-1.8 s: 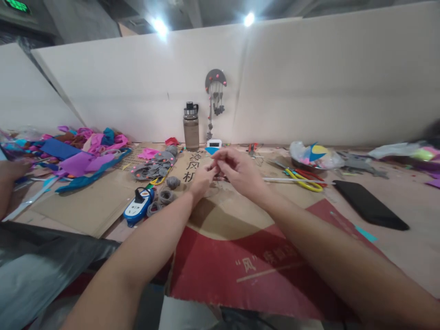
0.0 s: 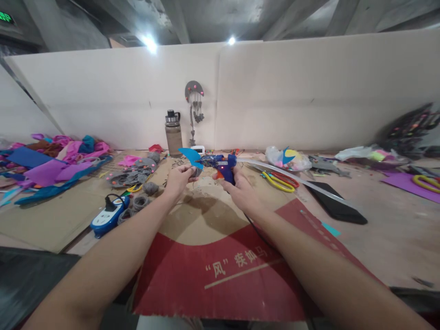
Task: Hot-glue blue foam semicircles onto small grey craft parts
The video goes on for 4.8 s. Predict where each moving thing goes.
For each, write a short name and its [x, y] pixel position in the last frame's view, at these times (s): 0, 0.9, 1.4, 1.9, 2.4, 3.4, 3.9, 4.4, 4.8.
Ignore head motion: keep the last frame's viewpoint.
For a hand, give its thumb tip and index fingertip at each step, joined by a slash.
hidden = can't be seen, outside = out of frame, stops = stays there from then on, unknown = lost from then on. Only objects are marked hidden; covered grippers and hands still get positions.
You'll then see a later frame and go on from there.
blue foam crescent with grey yarn: [191, 157] [201, 156] [228, 171] [227, 171] [191, 146] [194, 156] stops
blue hot glue gun: [226, 166] [222, 184] [228, 195] [228, 195] [219, 181] [223, 164] stops
left hand: [199, 166]/[196, 171] [208, 166]/[207, 168] [233, 182]/[228, 185] [232, 182]/[229, 184] [196, 156]/[196, 158] [200, 167]/[198, 172] stops
right hand: [222, 179]/[221, 163] [219, 183]/[226, 190] unknown

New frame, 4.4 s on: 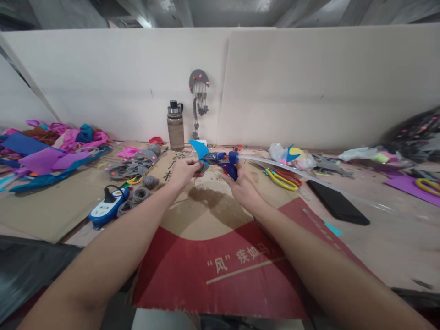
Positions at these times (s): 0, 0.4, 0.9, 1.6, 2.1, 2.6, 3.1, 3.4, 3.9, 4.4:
blue foam crescent with grey yarn: [199, 149] [198, 148] [196, 147] [190, 143] [205, 147] [201, 142] stops
blue hot glue gun: [226, 160] [227, 160] [228, 160] [221, 168] [217, 173] stops
left hand: [204, 162]/[204, 166] [203, 160]/[202, 165] [201, 157]/[199, 163] [195, 152]/[194, 156] [201, 158]/[202, 157] stops

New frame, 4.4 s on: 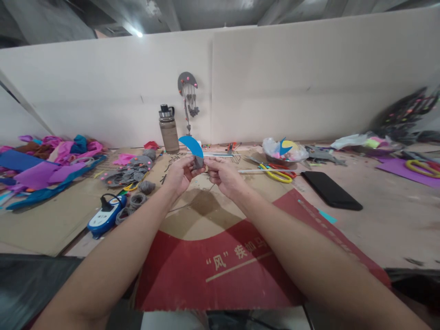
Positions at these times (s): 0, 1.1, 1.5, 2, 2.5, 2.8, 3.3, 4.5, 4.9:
blue foam crescent with grey yarn: [193, 146] [209, 149] [205, 148] [195, 144] stops
blue hot glue gun: [211, 174] [211, 174] [211, 174] [225, 174] [231, 152] [220, 150] [214, 155] stops
left hand: [195, 157]/[197, 157] [199, 158]/[197, 159] [194, 157]/[192, 160] [184, 152]/[182, 154] [186, 152]/[183, 153] [187, 154]/[185, 155] [191, 156]/[188, 157] [188, 154]/[187, 155] [188, 153]/[187, 153]
right hand: [204, 161]/[208, 163] [205, 162]/[196, 160] [199, 169]/[190, 162] [225, 173]/[229, 178] [229, 166]/[228, 164] [216, 166]/[216, 153] [212, 169]/[210, 161] [213, 169]/[213, 163] [214, 169]/[214, 161]

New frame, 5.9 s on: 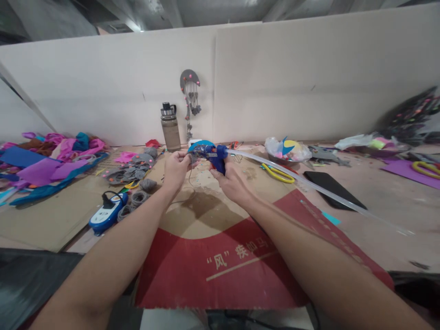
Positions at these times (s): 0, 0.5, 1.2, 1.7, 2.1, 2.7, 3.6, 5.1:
blue foam crescent with grey yarn: [200, 144] [196, 143] [195, 142] [208, 148] [208, 144] [215, 147] [216, 148] [215, 153]
blue hot glue gun: [217, 155] [219, 154] [228, 159] [218, 172] stops
left hand: [192, 153]/[190, 155] [189, 151]/[188, 151] [187, 150]/[185, 151] [199, 156]/[197, 156] [198, 152]/[194, 154] [202, 154]/[198, 157] [203, 154]/[200, 158] [206, 157]/[202, 158]
right hand: [213, 168]/[213, 162] [215, 168]/[216, 162] [221, 169]/[224, 167] [205, 166]/[212, 162] [205, 162]/[207, 167] [214, 157]/[213, 160] [215, 158]/[216, 163] [214, 165]/[215, 163]

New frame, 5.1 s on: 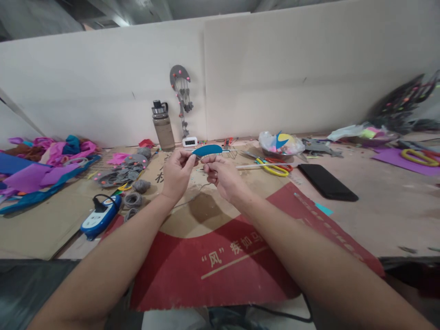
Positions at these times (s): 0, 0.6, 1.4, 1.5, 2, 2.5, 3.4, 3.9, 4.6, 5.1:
blue foam crescent with grey yarn: [207, 150] [210, 148] [213, 148] [213, 148] [208, 151] [199, 152] [195, 150] [195, 148] stops
left hand: [197, 155]/[194, 156] [197, 154]/[195, 157] [197, 154]/[197, 157] [197, 154]/[198, 157] [201, 157]/[199, 162] [209, 167]/[207, 166] [205, 163]/[202, 165] [200, 160]/[198, 159] [200, 159]/[197, 159] [197, 158]/[196, 157]

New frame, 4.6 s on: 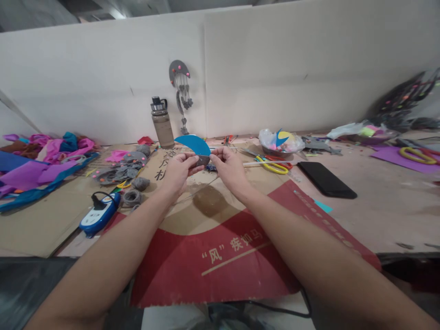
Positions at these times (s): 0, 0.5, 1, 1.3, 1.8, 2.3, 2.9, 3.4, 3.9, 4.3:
blue foam crescent with grey yarn: [195, 145] [194, 143] [195, 142] [196, 141] [185, 141] [190, 141] [164, 132] [162, 131] [178, 137] [172, 137]
blue hot glue gun: [212, 168] [212, 168] [212, 168] [212, 168] [212, 168] [212, 168] [221, 169] [215, 171] [223, 167] [223, 167]
left hand: [200, 156]/[197, 156] [196, 155]/[195, 154] [199, 155]/[198, 153] [199, 154]/[201, 154] [190, 150]/[189, 153] [194, 152]/[194, 153] [175, 141]/[172, 145] [172, 140]/[170, 143] [189, 147]/[184, 150] [181, 145]/[176, 147]
right hand: [212, 155]/[212, 157] [209, 154]/[210, 159] [208, 152]/[211, 159] [207, 153]/[209, 159] [208, 157]/[210, 154] [208, 153]/[207, 157] [223, 172]/[229, 171] [216, 176]/[221, 177] [195, 170]/[194, 175] [197, 172]/[201, 182]

